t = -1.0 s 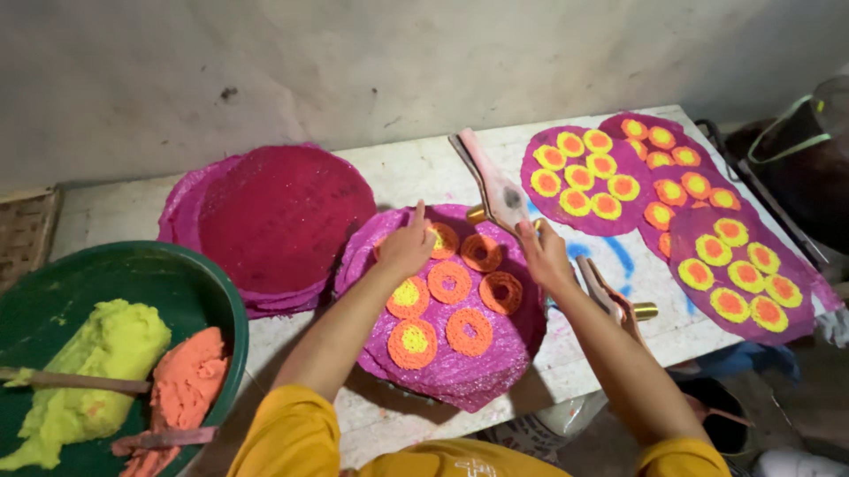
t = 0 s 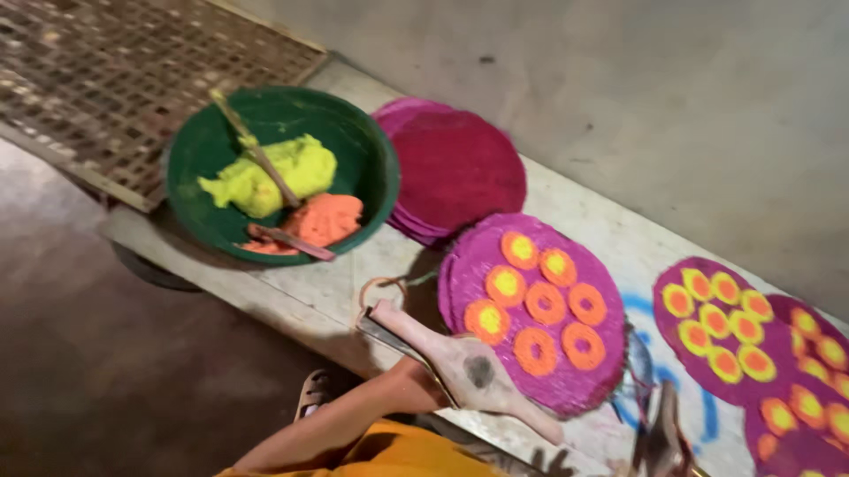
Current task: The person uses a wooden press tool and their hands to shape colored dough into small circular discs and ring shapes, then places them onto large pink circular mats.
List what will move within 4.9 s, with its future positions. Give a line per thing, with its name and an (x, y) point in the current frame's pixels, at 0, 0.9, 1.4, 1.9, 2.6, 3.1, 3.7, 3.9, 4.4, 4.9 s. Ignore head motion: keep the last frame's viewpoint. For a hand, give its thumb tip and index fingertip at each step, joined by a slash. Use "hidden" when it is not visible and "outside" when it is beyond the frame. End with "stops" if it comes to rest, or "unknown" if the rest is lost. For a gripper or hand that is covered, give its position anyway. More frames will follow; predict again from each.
wooden dough press with brass nozzle: (467, 371) (83, 226) (128, 244) (115, 162) (138, 165) (120, 146) (124, 142) (115, 129) (113, 112) (119, 115)
wooden stick with yellow dough on its tip: (255, 150) (255, 150) (255, 150) (255, 150) (255, 150) (255, 150) (255, 150) (255, 150) (272, 209) (255, 215)
left hand: (460, 399)/(470, 376) (160, 234)/(176, 227) (125, 233)/(146, 236) (118, 205)/(157, 213) (137, 183)/(152, 179) (111, 178)/(163, 177) (159, 159)/(123, 125) (155, 147)/(116, 114) (146, 124)/(110, 93) (152, 123)/(115, 92)

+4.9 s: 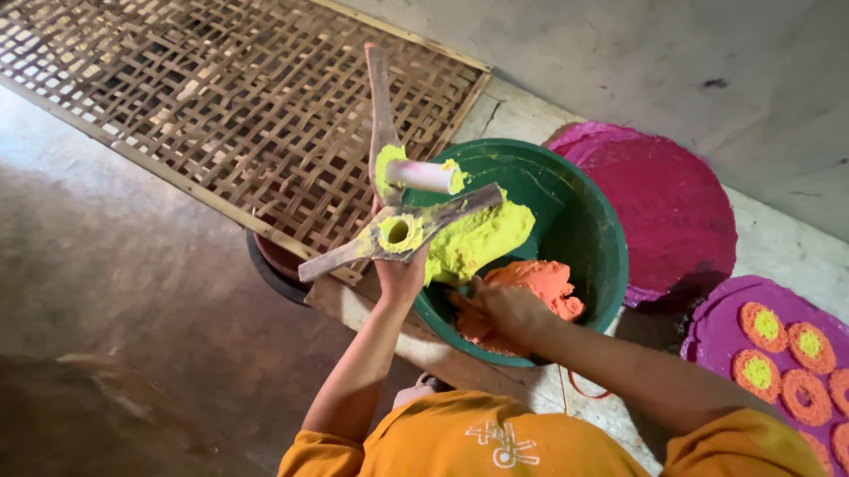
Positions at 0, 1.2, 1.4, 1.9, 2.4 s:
wooden dough press with brass nozzle: (398, 223) (435, 231) (436, 232) (418, 228) (416, 223)
wooden stick with yellow dough on its tip: (467, 284) (520, 270) (523, 255) (516, 254) (515, 242)
left hand: (428, 229)/(395, 198) (462, 269)/(456, 211) (470, 255)/(466, 200) (450, 264)/(444, 209) (446, 253)/(443, 192)
right hand: (482, 322)/(476, 286) (594, 291)/(560, 254) (630, 279)/(572, 237) (609, 289)/(569, 256) (610, 276)/(571, 240)

